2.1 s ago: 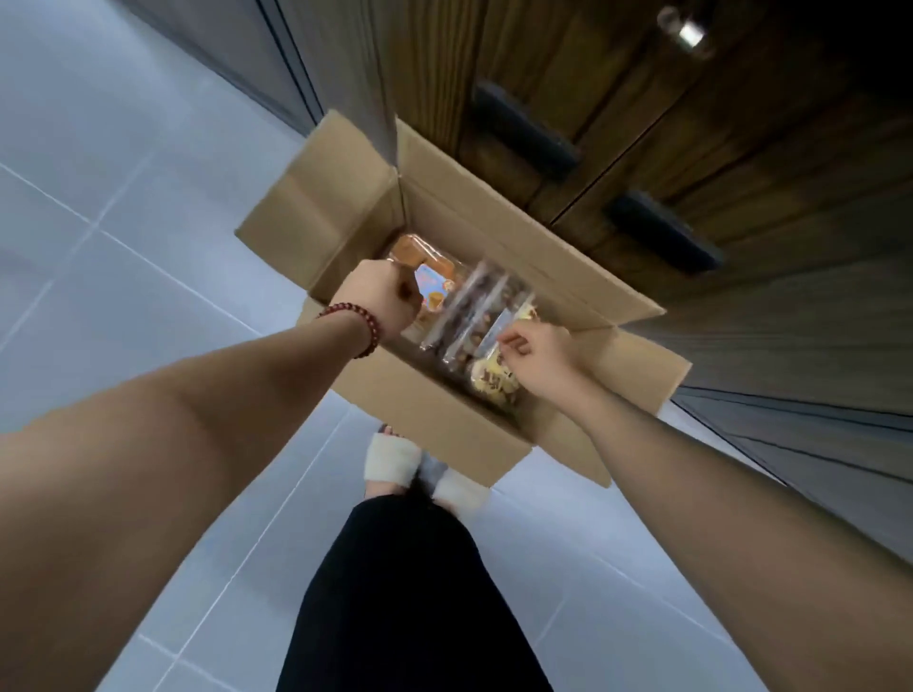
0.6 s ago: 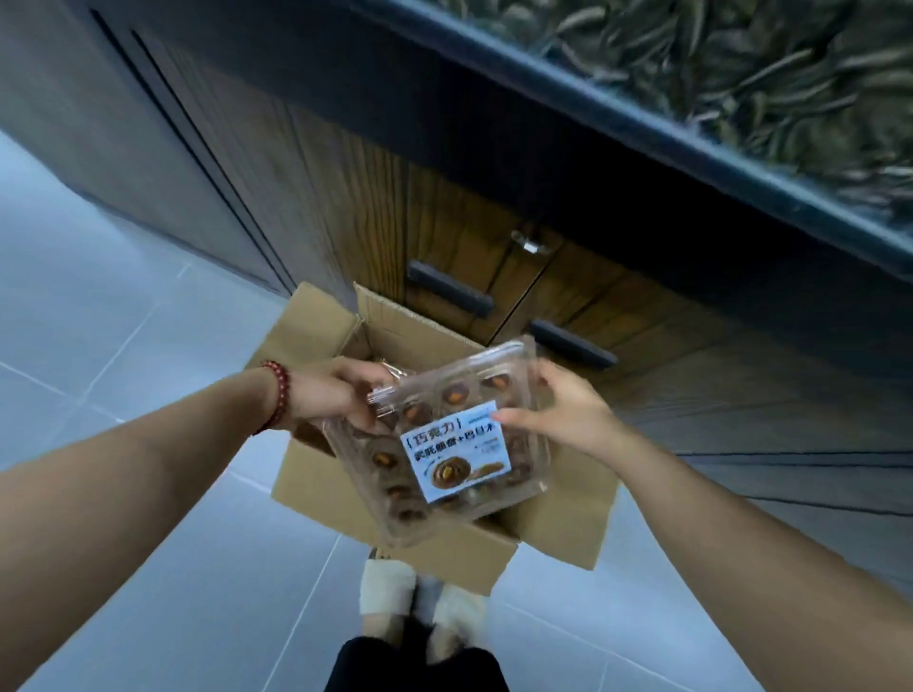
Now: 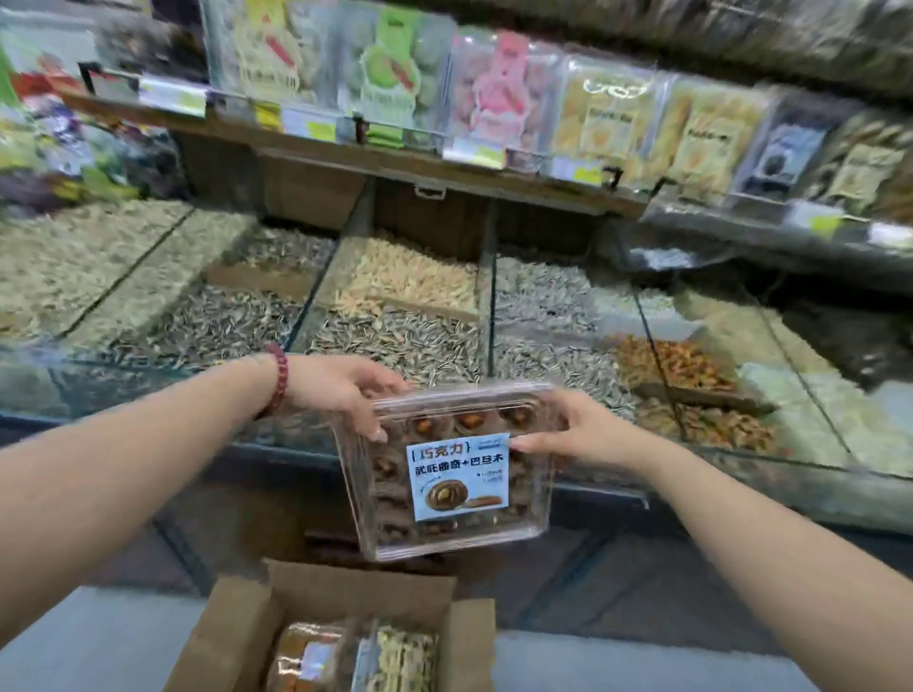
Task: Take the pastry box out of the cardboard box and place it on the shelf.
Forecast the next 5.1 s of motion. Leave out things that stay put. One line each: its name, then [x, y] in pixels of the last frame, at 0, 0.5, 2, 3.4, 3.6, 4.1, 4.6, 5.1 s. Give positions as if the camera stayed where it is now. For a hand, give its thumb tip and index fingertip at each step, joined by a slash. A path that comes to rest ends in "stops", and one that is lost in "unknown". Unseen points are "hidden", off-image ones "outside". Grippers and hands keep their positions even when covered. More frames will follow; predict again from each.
clear box of chocolate almond cookies: [449, 471] [816, 301] [842, 137] [747, 163] stops
left hand: [387, 441]/[415, 418] outside/[842, 177] [880, 86]/[857, 68] [817, 124]/[820, 117] [793, 129]/[794, 129] [561, 253]/[560, 256] [342, 565]/[345, 568] outside
right hand: [511, 440]/[509, 405] outside outside [858, 131]/[862, 121] [825, 135]/[821, 133] [636, 224]/[628, 225] [392, 516]/[387, 515] [358, 613]/[349, 621]

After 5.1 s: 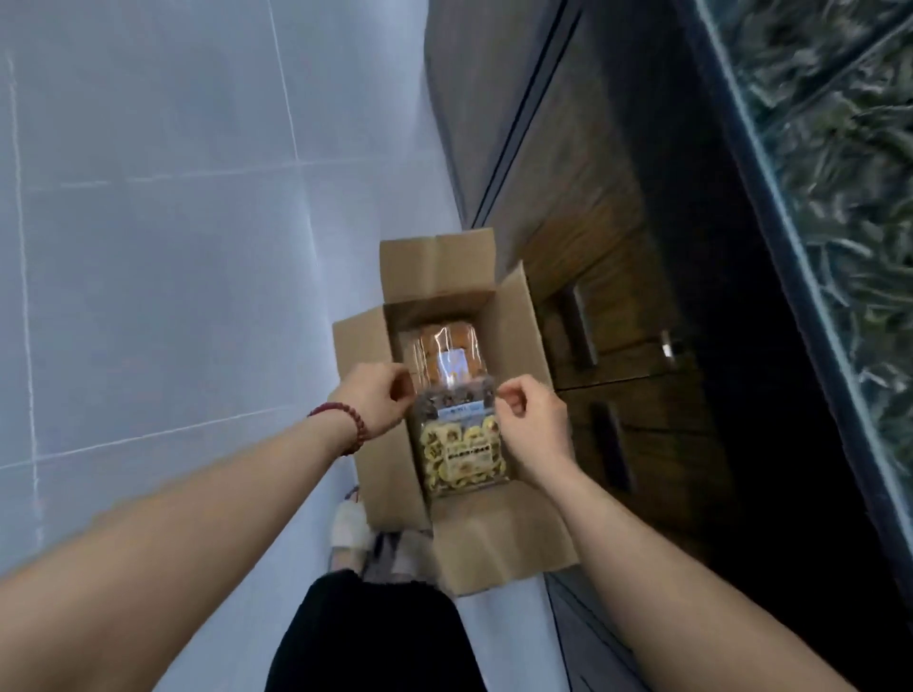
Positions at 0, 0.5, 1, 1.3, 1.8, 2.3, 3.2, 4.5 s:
clear box of chocolate almond cookies: [458, 405] [457, 407] [465, 417] [459, 385] [487, 372] hidden hidden hidden
left hand: [410, 393]/[409, 396] [437, 395]/[439, 378] [441, 413]/[439, 392] [443, 386]/[435, 361] [437, 287]/[448, 224] unknown
right hand: [504, 401]/[492, 394] [475, 396]/[478, 371] [485, 401]/[485, 387] [489, 372]/[493, 358] [629, 357]/[729, 393] unknown

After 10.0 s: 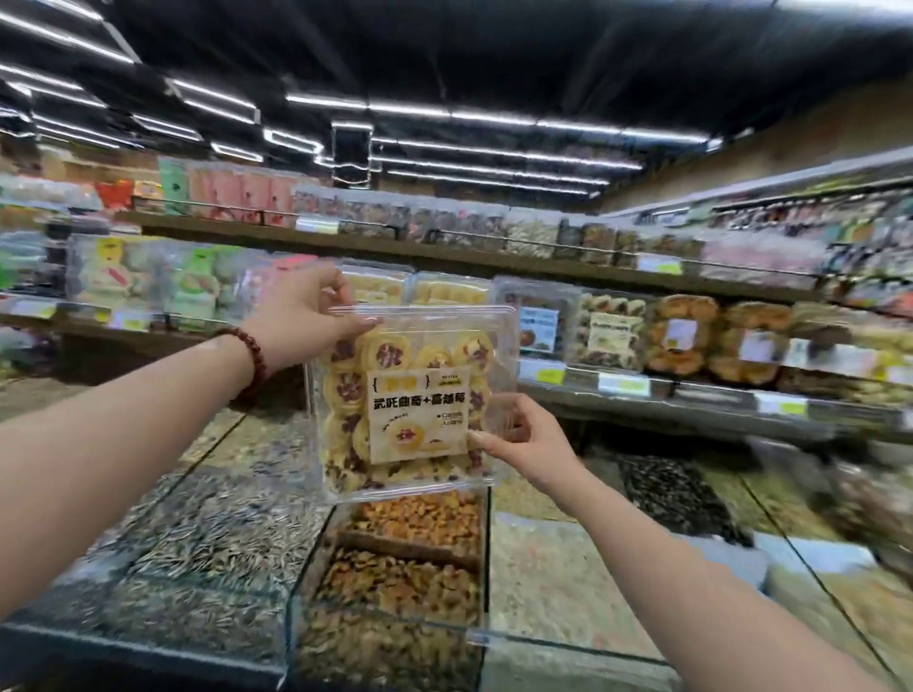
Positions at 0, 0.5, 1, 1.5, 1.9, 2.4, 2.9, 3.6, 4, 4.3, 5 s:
clear box of yellow cranberry cookies: [417, 402] [645, 374] [653, 327] [634, 330] [619, 341] stops
left hand: [378, 322]/[352, 310] [630, 308]/[597, 300] [642, 327]/[597, 274] [630, 349]/[637, 303] [606, 356]/[627, 312] [604, 362]/[628, 319] [618, 361]/[625, 328] [500, 342]/[494, 343] [206, 441]/[199, 453] outside outside
right hand: [467, 431]/[485, 405] [698, 399]/[707, 392] [690, 344]/[697, 340] [667, 341]/[670, 340] [647, 350]/[651, 348] [644, 350]/[651, 352] [653, 353]/[654, 355] [545, 333]/[551, 331] [311, 406]/[315, 404] [22, 581]/[31, 571] outside

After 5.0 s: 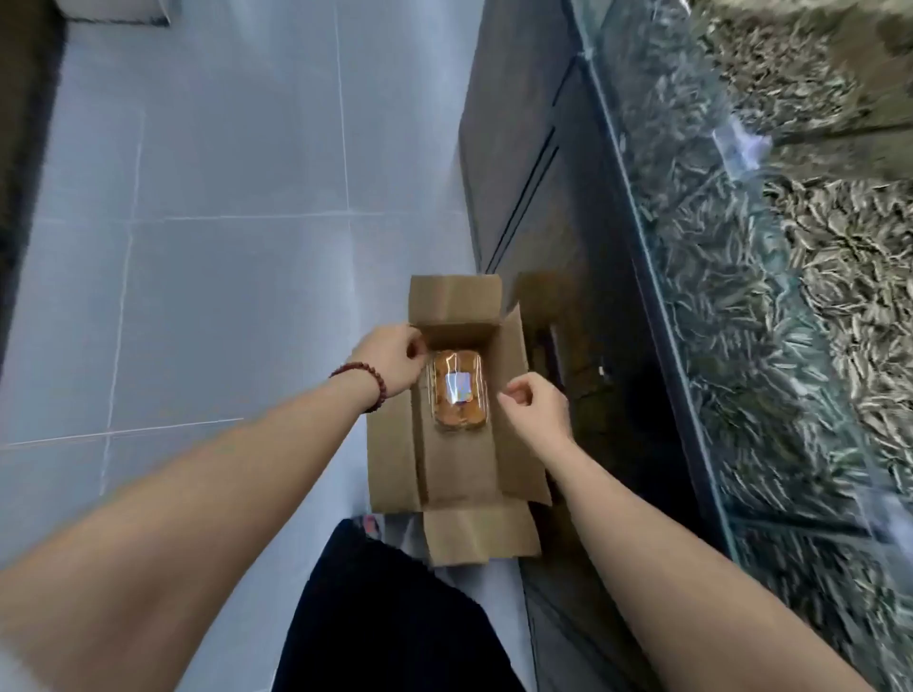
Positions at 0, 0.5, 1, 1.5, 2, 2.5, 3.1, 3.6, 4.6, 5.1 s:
clear box of round orange cakes: [458, 388] [458, 388] [457, 386] [456, 381] [469, 333] [485, 99] hidden hidden hidden hidden
left hand: [422, 352]/[421, 361] [442, 395]/[438, 394] [447, 395]/[438, 396] [454, 391]/[434, 390] [460, 346]/[435, 337] [450, 146]/[424, 141] unknown
right hand: [501, 393]/[504, 391] [461, 404]/[467, 398] [461, 398]/[480, 390] [466, 387]/[477, 388] [480, 352]/[494, 350] [529, 156]/[563, 141] unknown

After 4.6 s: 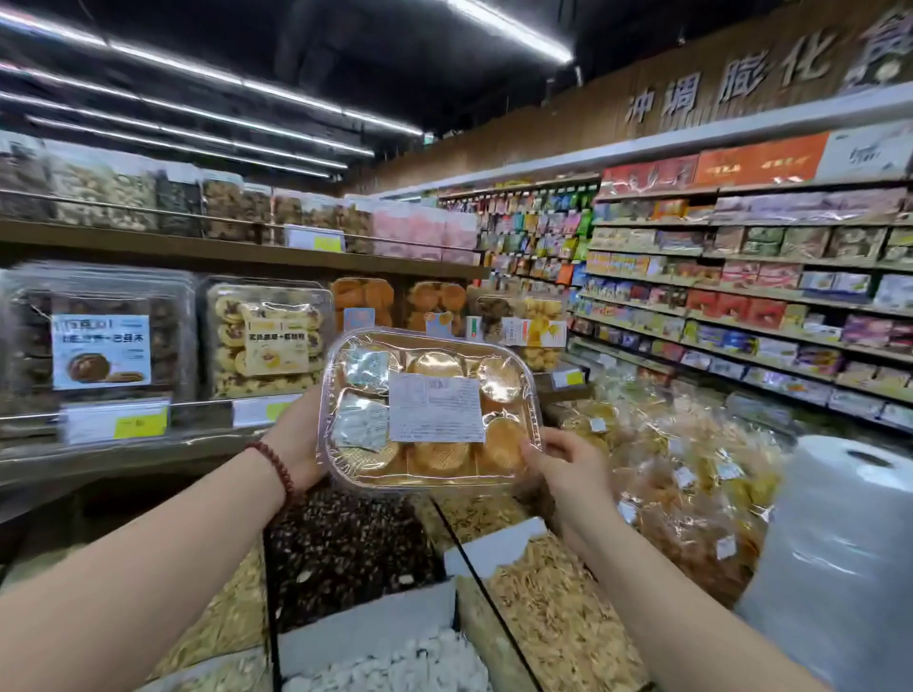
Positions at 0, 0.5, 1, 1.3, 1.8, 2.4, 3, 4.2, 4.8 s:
clear box of round orange cakes: [431, 411] [488, 372] [458, 312] [429, 293] [425, 322] [398, 332] [402, 330] [382, 329] [385, 332]
left hand: [355, 378]/[380, 394] [427, 336]/[452, 357] [410, 294]/[424, 323] [387, 261]/[389, 275] [400, 306]/[383, 307] [376, 320]/[365, 292] [377, 335]/[351, 326] [369, 290]/[347, 262] [369, 296]/[353, 261]
right hand: [520, 443]/[522, 437] [516, 359]/[542, 357] [533, 277]/[506, 291] [495, 278]/[478, 294] [464, 319]/[471, 304] [407, 338]/[412, 304] [429, 314]/[432, 321] [403, 298]/[411, 293] [407, 307]/[413, 306]

